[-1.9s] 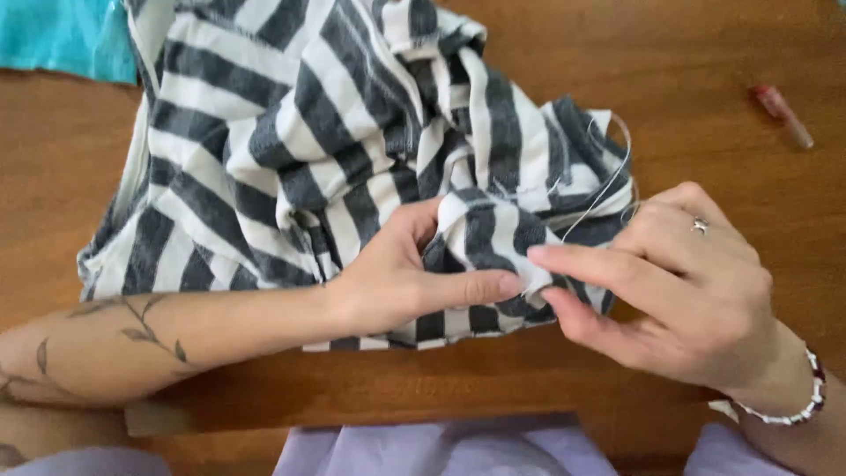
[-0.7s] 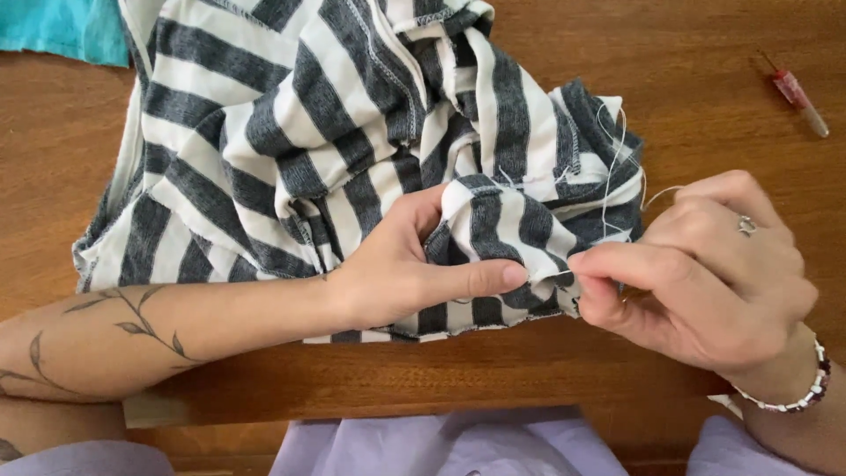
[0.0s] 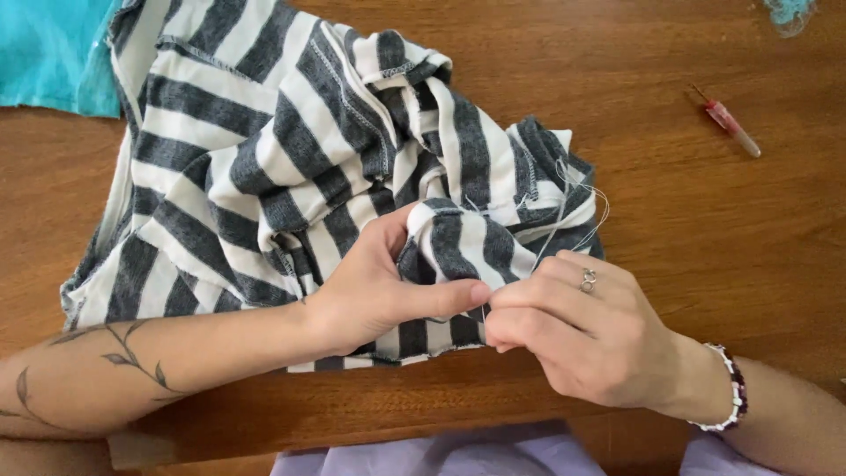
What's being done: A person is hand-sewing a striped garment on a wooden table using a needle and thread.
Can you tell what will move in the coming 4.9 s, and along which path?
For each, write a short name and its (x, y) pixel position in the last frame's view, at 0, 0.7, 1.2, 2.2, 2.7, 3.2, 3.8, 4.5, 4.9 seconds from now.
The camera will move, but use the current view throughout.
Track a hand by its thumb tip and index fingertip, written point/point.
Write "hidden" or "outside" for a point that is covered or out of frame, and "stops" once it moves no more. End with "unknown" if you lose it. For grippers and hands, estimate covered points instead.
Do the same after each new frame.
sewing needle with white thread: (486, 313) (543, 201) (540, 272) (508, 305) (502, 304) (500, 301) (501, 296) (495, 296) (497, 304)
left hand: (485, 294)/(471, 254) (483, 297)/(483, 243) (477, 306)/(474, 255) (480, 308)/(486, 243) (478, 307)/(486, 238) (480, 307)/(485, 238) (479, 304)/(479, 246) (478, 311)/(474, 260) (478, 308)/(481, 246)
right hand: (521, 308)/(502, 333) (559, 241)/(562, 195) (563, 277)/(549, 269) (548, 276)/(519, 291) (537, 270)/(518, 284) (523, 275)/(511, 289) (517, 273)/(513, 287) (544, 244)/(501, 280) (504, 298)/(506, 300)

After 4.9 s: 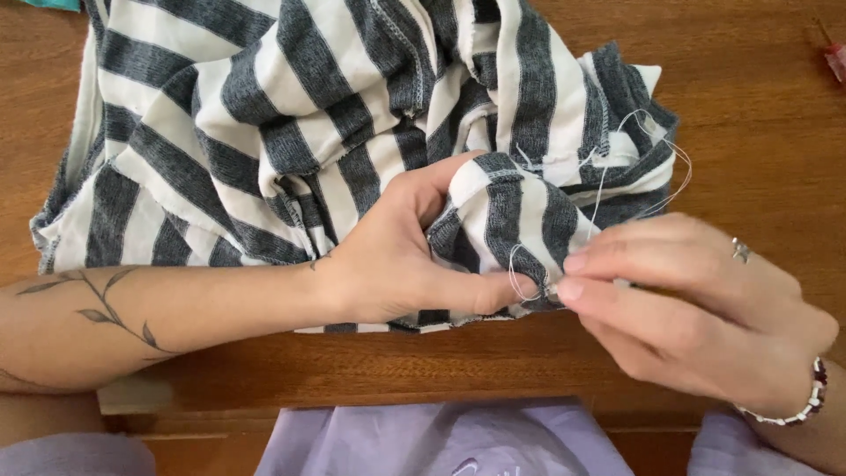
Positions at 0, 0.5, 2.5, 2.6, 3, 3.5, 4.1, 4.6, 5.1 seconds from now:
sewing needle with white thread: (550, 286) (550, 283) hidden (748, 241) (753, 182) (624, 245) (807, 157) (798, 160) (803, 79)
left hand: (529, 290)/(537, 213) (529, 289)/(533, 225) (530, 270)/(517, 220) (526, 273)/(520, 220) (528, 274)/(524, 221) (530, 271)/(523, 220) (530, 275)/(531, 217) (526, 273)/(528, 214) (523, 267)/(524, 217)

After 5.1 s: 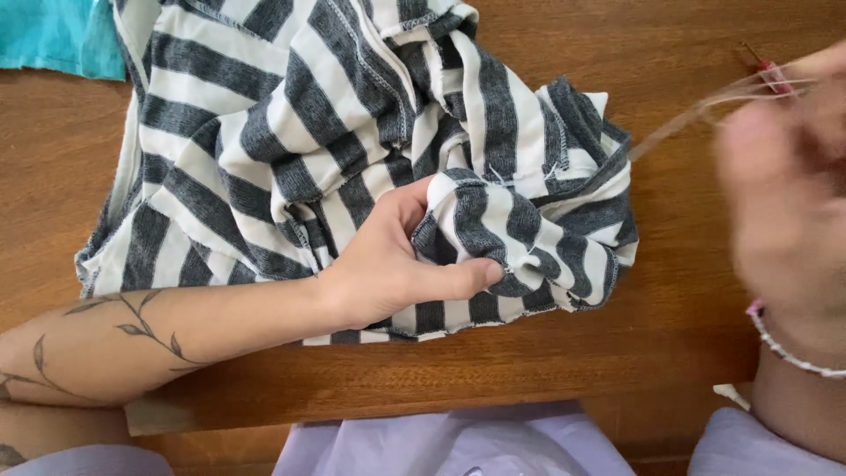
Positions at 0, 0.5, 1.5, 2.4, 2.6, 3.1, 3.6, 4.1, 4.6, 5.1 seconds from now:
gray and white striped garment: (361, 168) (358, 170) (359, 171) (366, 175) (365, 174) (364, 178) (363, 211) (373, 235) (393, 166) (366, 194)
sewing needle with white thread: (720, 100) (544, 227) (550, 262) (523, 286) (559, 283) (718, 115) (621, 186) hidden hidden outside
left hand: (496, 269)/(496, 227) (502, 298)/(506, 251) (504, 295)/(505, 242) (506, 315)/(491, 278) (507, 309)/(478, 271) (513, 345)/(518, 294) (523, 356)/(515, 320) (539, 441)/(518, 360) (475, 255)/(473, 253) (500, 343)/(484, 328)
right hand: (731, 129)/(754, 132) (526, 260)/(523, 274) (570, 254)/(559, 238) (554, 303)/(545, 332) (578, 298)/(569, 330) (800, 38)/(759, 42) (705, 103)/(657, 121) unknown

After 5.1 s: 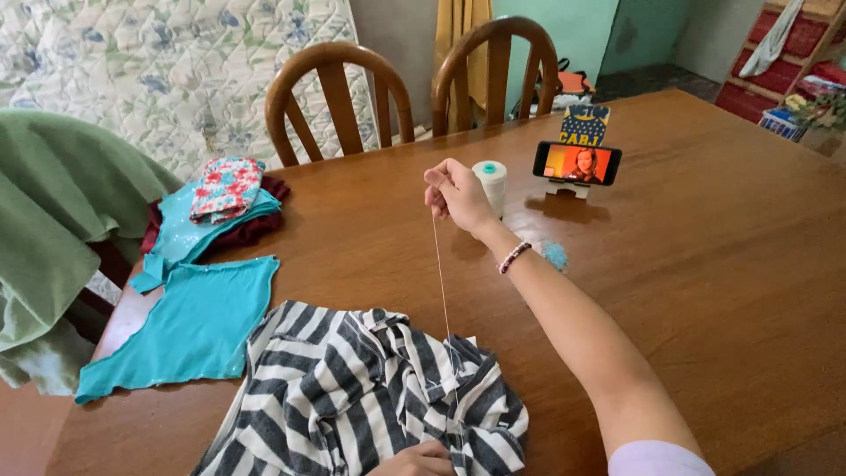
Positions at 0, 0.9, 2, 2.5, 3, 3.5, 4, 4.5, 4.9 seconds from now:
gray and white striped garment: (364, 397) (334, 370) (354, 370) (355, 372) (356, 374) stops
sewing needle with white thread: (436, 245) (557, 323) (442, 425) (446, 423) (464, 429) (464, 429) (464, 429) (454, 422) (447, 419)
left hand: outside (413, 398)/(393, 414) (423, 405)/(431, 395) (415, 399)/(426, 388) (420, 409)/(429, 392) stops
right hand: (425, 169)/(431, 183) (593, 286)/(558, 250) (452, 410)/(443, 417) (452, 421)/(452, 423) (486, 403)/(470, 415) (485, 406)/(471, 417) (484, 403)/(471, 417) (470, 401)/(454, 409) (456, 397)/(445, 412)

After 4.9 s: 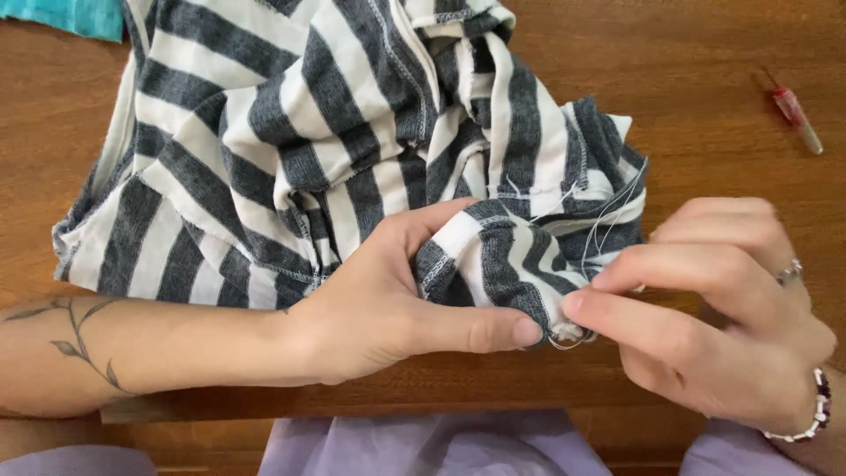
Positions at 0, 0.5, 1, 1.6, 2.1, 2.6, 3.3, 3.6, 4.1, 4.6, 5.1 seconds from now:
sewing needle with white thread: (564, 321) (557, 325) (523, 319) (532, 292) (704, 184) (557, 231) (572, 262) (611, 213) (679, 161) (687, 142) (646, 165)
left hand: (533, 331)/(552, 265) (536, 331)/(551, 276) (526, 300)/(525, 266) (521, 277)/(524, 238) (518, 276)/(526, 230) (519, 282)/(532, 230) (525, 295)/(535, 249) (524, 293)/(533, 250) (525, 294)/(516, 270) (523, 298)/(517, 278) (534, 327)/(545, 248)
right hand: (606, 288)/(562, 301) (601, 298)/(554, 298) (538, 323)/(524, 322) (539, 361)/(532, 358) (811, 89)/(803, 98) (583, 277)/(588, 226) (581, 241)/(575, 244) (629, 182)/(627, 187) (716, 127)/(710, 128) (726, 104)/(721, 107) (680, 131)/(683, 165)

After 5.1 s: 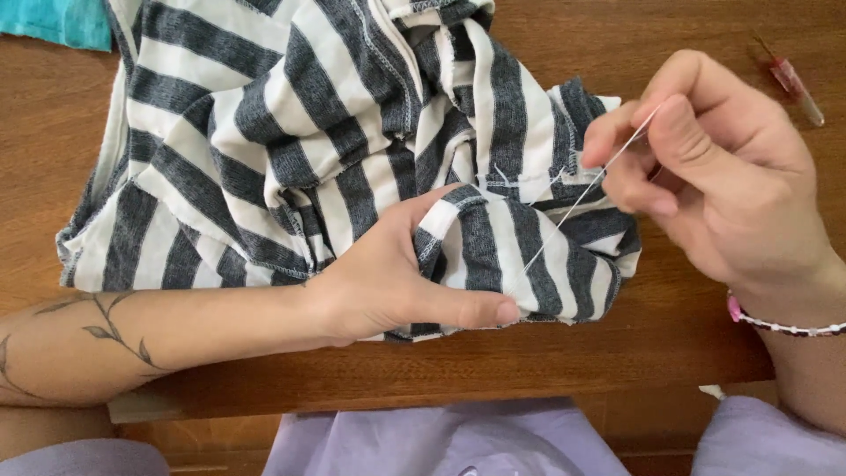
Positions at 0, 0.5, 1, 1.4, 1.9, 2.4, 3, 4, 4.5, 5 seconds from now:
gray and white striped garment: (356, 165) (356, 165) (357, 171) (371, 173) (374, 173) (377, 174) (385, 175) (381, 177) stops
sewing needle with white thread: (627, 145) (650, 211) (596, 236) (619, 448) (594, 459) (585, 446) hidden hidden (670, 252) (681, 245)
left hand: (514, 312)/(528, 235) (514, 337)/(535, 270) (500, 435)/(498, 391) (476, 401)/(425, 391) (474, 373)/(431, 376) (464, 346)/(417, 378) (487, 284)/(441, 321) (437, 269)/(420, 318) (496, 312)/(485, 338) (512, 355)/(495, 353)
right hand: (657, 109)/(664, 144) (669, 143)/(661, 169) (535, 401)/(496, 336) (516, 444)/(540, 412) (501, 459)/(525, 421) (495, 447)/(505, 412) (493, 390)/(516, 327) (545, 366)/(536, 352) (587, 343)/(559, 306) (608, 340)/(577, 282)

